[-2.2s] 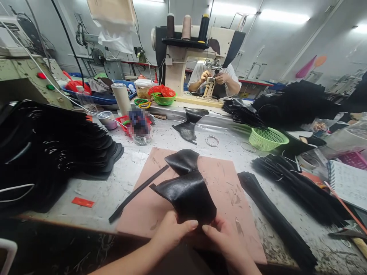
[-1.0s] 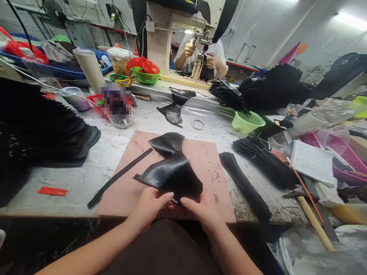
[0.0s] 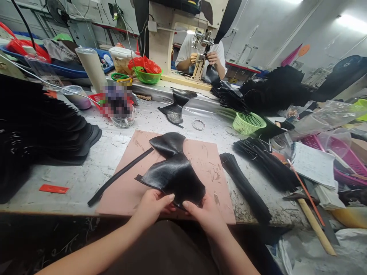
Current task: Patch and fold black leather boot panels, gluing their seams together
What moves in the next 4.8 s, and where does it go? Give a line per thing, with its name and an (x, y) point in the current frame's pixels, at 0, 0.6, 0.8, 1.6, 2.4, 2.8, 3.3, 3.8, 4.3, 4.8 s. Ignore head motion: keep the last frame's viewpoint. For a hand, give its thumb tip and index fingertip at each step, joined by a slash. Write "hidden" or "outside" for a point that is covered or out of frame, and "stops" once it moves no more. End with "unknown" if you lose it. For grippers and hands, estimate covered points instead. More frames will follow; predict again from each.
black leather boot panel: (174, 168) (180, 179) (180, 179) (155, 187) (147, 194) (148, 195) (153, 196) (157, 197) (159, 199) (158, 200)
narrow black strip: (120, 174) (120, 174) (122, 172) (139, 167) (135, 170) (138, 170) (141, 171) (141, 170) (142, 171) (141, 175)
left hand: (178, 195)/(173, 201) (102, 182)/(99, 182) (97, 191)/(98, 188) (129, 164)/(134, 160) (120, 170)/(128, 162) (128, 171)/(133, 161) (128, 171)/(135, 166) (131, 173)/(135, 168) (134, 171)/(134, 174) (133, 177)/(139, 177)
right hand: (182, 200)/(184, 191) (191, 158)/(181, 157) (163, 146)/(152, 143) (136, 173)/(139, 175) (133, 172)/(142, 177) (134, 172)/(143, 177) (136, 173)/(141, 176) (142, 170)/(145, 173) stops

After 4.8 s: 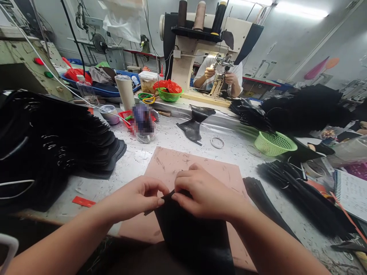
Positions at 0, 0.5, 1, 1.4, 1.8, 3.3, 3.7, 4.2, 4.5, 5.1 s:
black leather boot panel: (192, 235) (192, 236) (191, 236) (191, 221) (192, 213) (190, 218) (194, 218) (187, 219) (184, 228) (184, 225)
narrow black strip: (168, 197) (174, 197) (173, 200) (187, 187) (192, 179) (197, 177) (200, 173) (191, 175) (186, 183) (189, 181)
left hand: (166, 203)/(169, 202) (171, 208)/(170, 212) (167, 211)/(171, 213) (179, 195)/(175, 205) (181, 188)/(181, 190) (194, 185)/(190, 190) (192, 183)/(196, 186) (193, 181)/(185, 181) (187, 189)/(184, 191) (190, 191)/(189, 189)
right hand: (174, 196)/(179, 200) (188, 198)/(189, 204) (185, 196)/(183, 203) (195, 190)/(198, 189) (201, 182)/(204, 186) (207, 173)/(217, 190) (208, 173)/(215, 191) (200, 181)/(202, 191) (196, 201)/(202, 207) (195, 183)/(208, 186)

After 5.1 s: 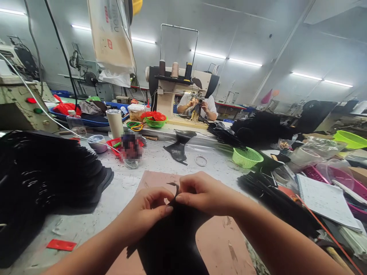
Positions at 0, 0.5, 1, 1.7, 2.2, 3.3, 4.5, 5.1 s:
narrow black strip: (174, 199) (175, 192) (179, 189) (177, 186) (178, 194) stops
left hand: (174, 207)/(175, 207) (175, 202)/(175, 201) (179, 195)/(179, 198) (178, 194)/(174, 196) (180, 201)/(180, 201) (177, 197)/(180, 198) (173, 197)/(179, 198) (172, 198)/(180, 199)
right hand: (178, 200)/(188, 201) (187, 193)/(190, 195) (185, 195)/(186, 197) (184, 189)/(182, 194) (185, 197)/(191, 205) (186, 195)/(187, 200) (184, 199)/(188, 201) (181, 197)/(190, 197)

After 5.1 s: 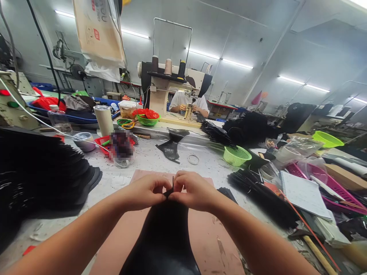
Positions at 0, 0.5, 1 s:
black leather boot panel: (163, 237) (167, 222) (172, 211)
narrow black strip: (169, 192) (176, 187) hidden
left hand: (161, 198)/(170, 199) (170, 192)/(171, 196) (169, 192)/(168, 201)
right hand: (171, 197)/(179, 197) (174, 189)/(174, 192) (181, 179)/(183, 184)

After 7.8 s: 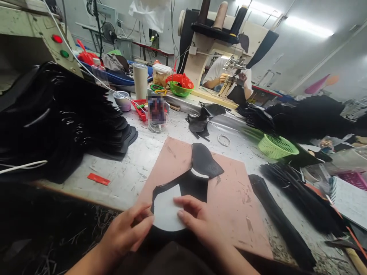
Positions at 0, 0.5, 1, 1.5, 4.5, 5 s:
black leather boot panel: (194, 183) (193, 180) (193, 180) (193, 180) (189, 195) (190, 198)
white reinforcement patch: (167, 209) (167, 201) (167, 200) (168, 201) (129, 190) (129, 190)
left hand: (145, 220)/(152, 219) (150, 211)/(159, 206) (149, 210)/(160, 205) (150, 210)/(161, 204) (204, 213)/(202, 208) (206, 218)/(204, 214)
right hand: (174, 213)/(171, 202) (176, 201)/(170, 196) stops

